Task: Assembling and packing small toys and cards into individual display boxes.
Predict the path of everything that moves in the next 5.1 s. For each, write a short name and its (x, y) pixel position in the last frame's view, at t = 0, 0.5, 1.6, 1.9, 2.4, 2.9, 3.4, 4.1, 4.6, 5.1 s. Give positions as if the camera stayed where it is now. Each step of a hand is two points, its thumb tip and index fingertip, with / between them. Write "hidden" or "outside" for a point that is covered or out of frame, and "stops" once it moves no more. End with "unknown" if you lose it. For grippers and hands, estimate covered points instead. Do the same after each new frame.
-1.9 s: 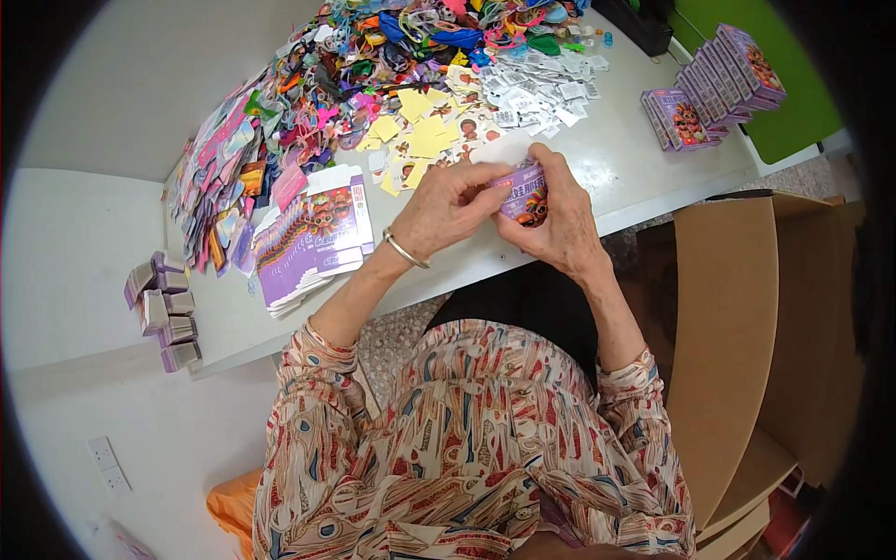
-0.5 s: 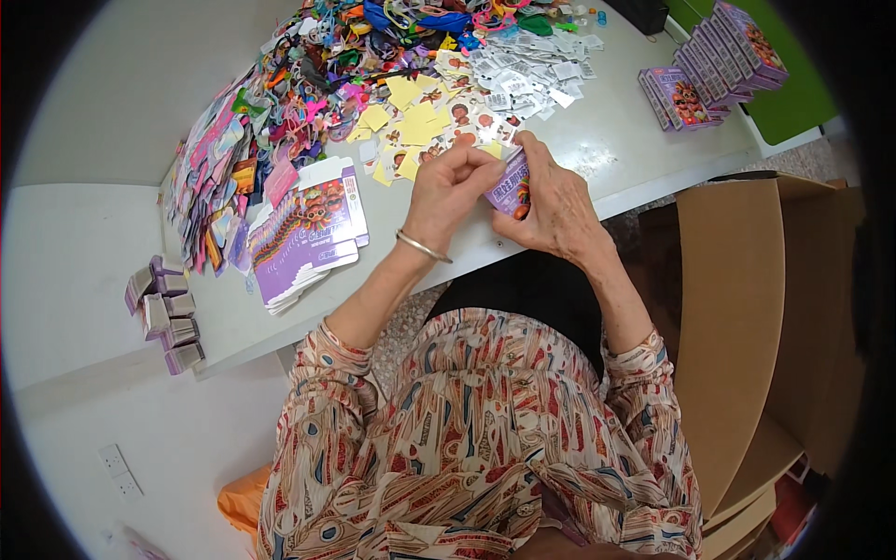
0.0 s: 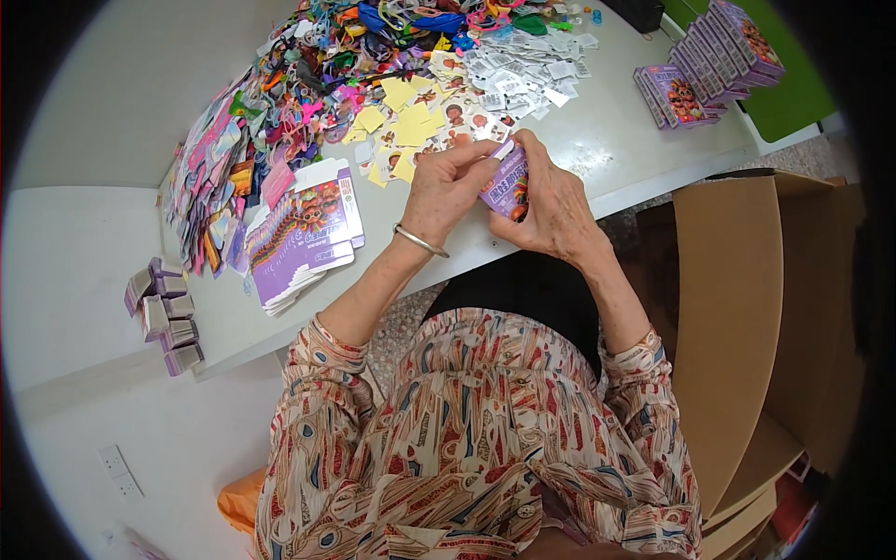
purple display box: (508, 182) (508, 182) (511, 185) (508, 187) (513, 183) (554, 138) (674, 86) (687, 92) stops
purple display box: (314, 211) (314, 211) (314, 211) (314, 211) (314, 211) (314, 211) (314, 211) (323, 205) (344, 200) (446, 172)
left hand: (494, 163)/(500, 149) (490, 161)/(496, 146) (483, 188)/(488, 174) (476, 181)/(483, 169) (488, 186)/(488, 177) (497, 160)/(494, 139) (425, 215)/(416, 188) (346, 225)/(321, 174) (323, 172)/(309, 179) (437, 160)/(427, 150)
right hand: (500, 209)/(520, 132) (501, 209)/(520, 131) (504, 207)/(518, 136) (503, 207)/(514, 141) (497, 204)/(517, 136) (557, 164)/(586, 121) (675, 94)/(694, 86) outside (389, 266)/(442, 153) (434, 219)/(491, 139)

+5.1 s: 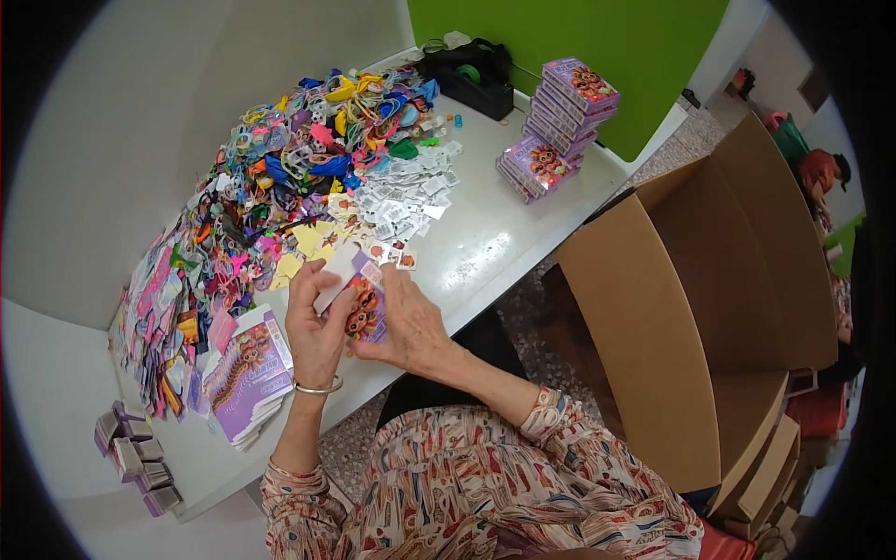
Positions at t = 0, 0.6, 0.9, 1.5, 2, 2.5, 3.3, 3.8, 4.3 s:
purple display box: (358, 301) (388, 291) (391, 299) (412, 316) (414, 330) (416, 325) (416, 331) (418, 323) (409, 320)
left hand: (349, 293)/(339, 286) (373, 306)/(338, 263) (371, 313)/(341, 270) (379, 318)/(387, 298) (390, 346)/(389, 284) (396, 330)/(386, 280) (378, 320)/(382, 303) (384, 324)/(380, 300) (365, 315)/(368, 303)
right hand: (358, 342)/(387, 264) (381, 323)/(409, 250) (384, 336)/(404, 266) (401, 343)/(394, 310) (412, 361)/(398, 319) (407, 353)/(396, 311) (410, 362)/(402, 320) (408, 348)/(399, 307) (427, 322)/(419, 271)

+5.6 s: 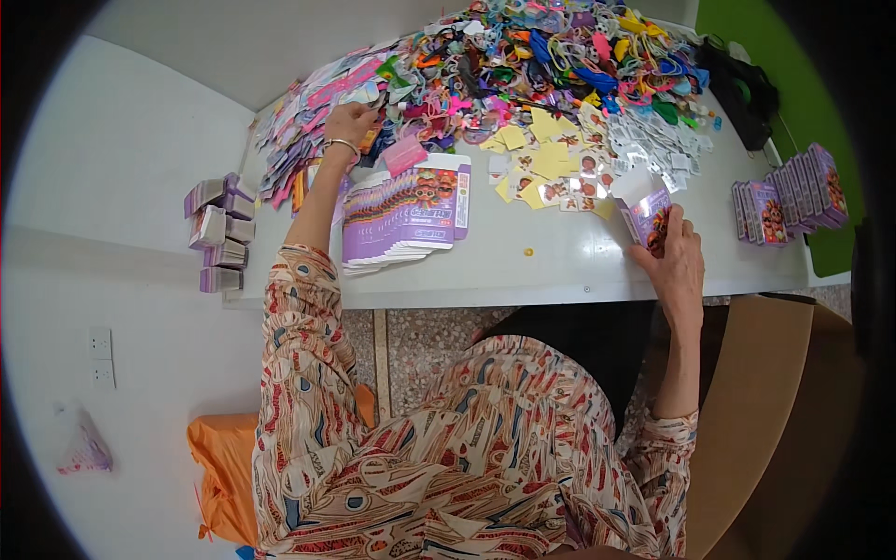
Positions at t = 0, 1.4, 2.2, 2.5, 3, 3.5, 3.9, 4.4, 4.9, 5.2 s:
purple display box: (650, 221) (559, 205) (576, 210) (613, 212) (606, 217) (603, 214) (605, 220) (671, 244) stops
shiny pale green card: hidden (480, 120) (564, 175) (602, 173) (597, 179) (592, 176) (601, 180) (675, 204) stops
yellow-backed sticker: hidden hidden hidden hidden (514, 138) (573, 165) hidden hidden hidden hidden
left hand: (380, 110)/(375, 111) (468, 134)/(458, 110) (509, 177)/(508, 165) (514, 136)/(503, 131) (509, 136)/(499, 131) (569, 172)/(578, 158) (590, 179)/(589, 181) (610, 170)/(611, 159) (631, 160)/(629, 153) (627, 152)/(634, 144)
right hand: (640, 251)/(672, 208) (551, 250)/(593, 184) (564, 248)/(604, 195) (595, 243)/(636, 198) (590, 250)/(632, 205) (589, 251)/(629, 210) (593, 257)/(633, 218) (650, 265)/(694, 246) stops

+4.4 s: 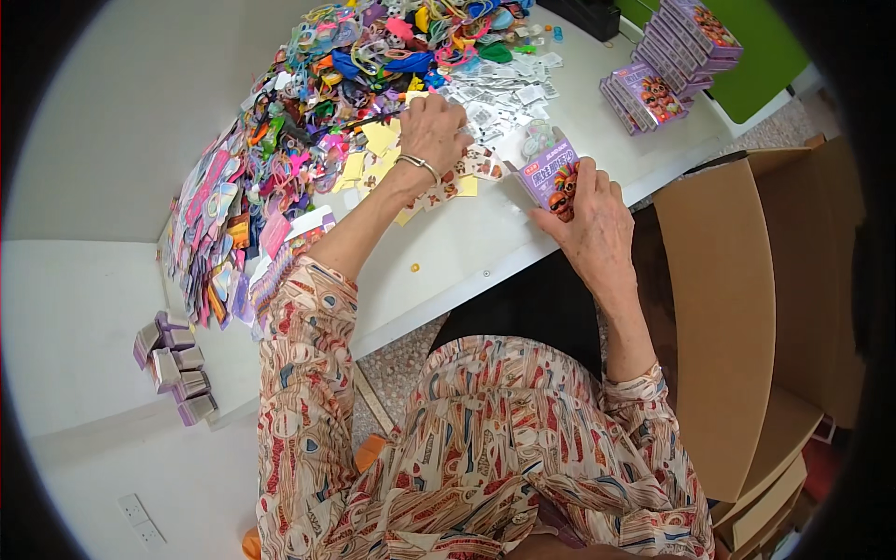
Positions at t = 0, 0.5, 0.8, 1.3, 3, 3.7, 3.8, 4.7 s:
purple display box: (554, 182) (559, 180) (555, 182) (546, 177) (527, 174) (513, 185) (509, 187) (485, 196)
left hand: (466, 141)/(461, 130) (482, 120)/(477, 114) (475, 113)/(478, 102) (470, 98)/(470, 92) (495, 153)/(493, 140) (329, 145)/(327, 137) (312, 148)/(307, 142) (265, 148)/(266, 144)
right hand: (543, 214)/(581, 171) (544, 212)/(585, 173) (542, 215)/(583, 173) (536, 213)/(573, 171) (523, 208)/(552, 154) (501, 212)/(533, 160) (498, 214)/(529, 162) (478, 229)/(504, 173)

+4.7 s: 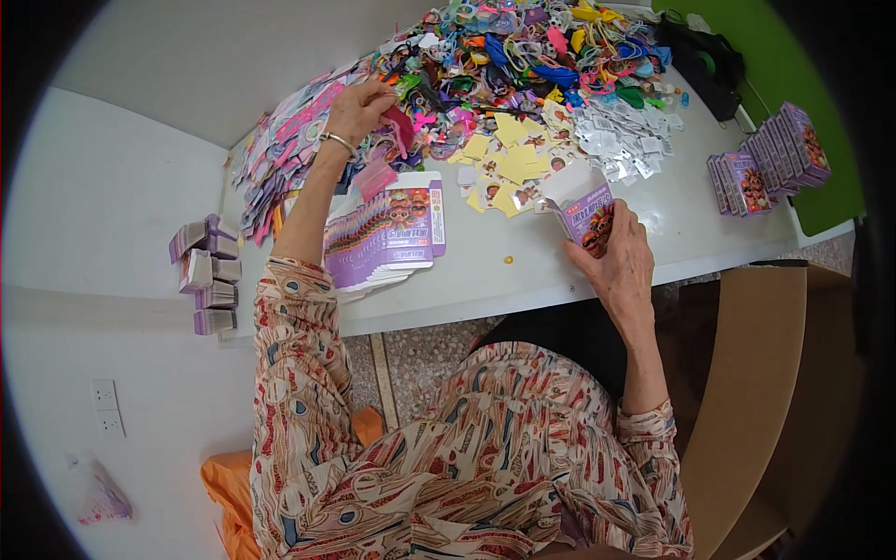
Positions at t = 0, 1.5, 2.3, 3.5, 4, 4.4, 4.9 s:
purple display box: (589, 220) (576, 215) (615, 218) (594, 234) (591, 234) (603, 231) (608, 224)
dark pink toy: (398, 125) (558, 165) (469, 116) (581, 208) hidden hidden hidden
left hand: (390, 96)/(391, 93) (552, 142)/(559, 139) (466, 113)/(469, 114) (557, 204)/(568, 202) (580, 204)/(588, 195) (590, 208)/(605, 200) (597, 205)/(603, 191)
right hand: (573, 247)/(612, 205) (566, 252)/(604, 210) (598, 250)/(637, 212) (583, 270)/(620, 228) (582, 271)/(617, 227) (582, 258)/(627, 220) (583, 247)/(634, 201)

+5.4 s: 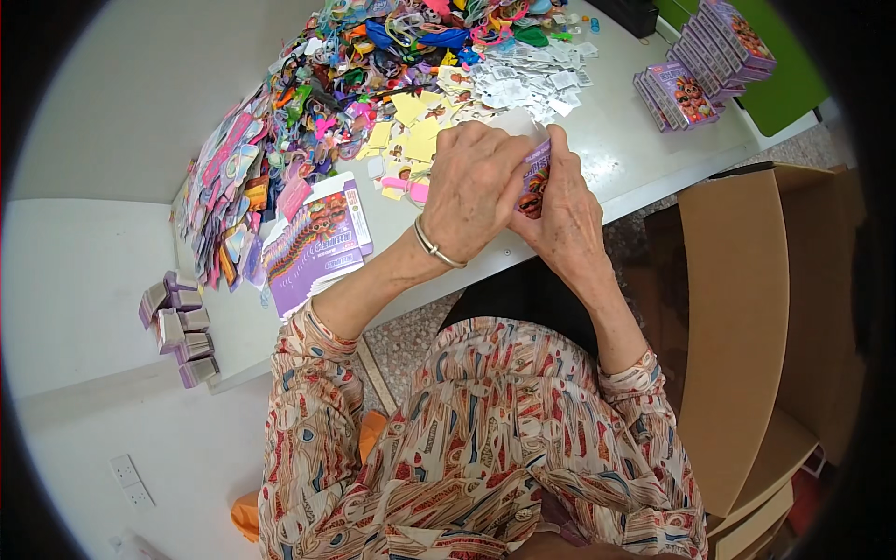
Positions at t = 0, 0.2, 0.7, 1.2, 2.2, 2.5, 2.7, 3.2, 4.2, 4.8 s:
purple display box: (533, 178) (539, 172) (533, 180) (539, 181) (533, 190) (536, 190) (561, 180) (586, 150) (628, 105) (654, 90)
left hand: (522, 172)/(530, 147) (504, 167)/(501, 130) (521, 184)/(520, 156) (517, 183)/(515, 150) (514, 199)/(520, 154) (521, 203)/(519, 156) (540, 195)/(531, 148) (348, 220)/(341, 203) (582, 202)/(569, 159) (560, 181)/(582, 189)
right hand: (509, 208)/(556, 125) (516, 200)/(570, 122) (522, 210)/(558, 125) (526, 213)/(554, 135) (519, 218)/(542, 147) (521, 213)/(548, 145) (544, 204)/(581, 142) (585, 173)/(609, 129) (682, 99)/(598, 85) (640, 111)/(642, 80)

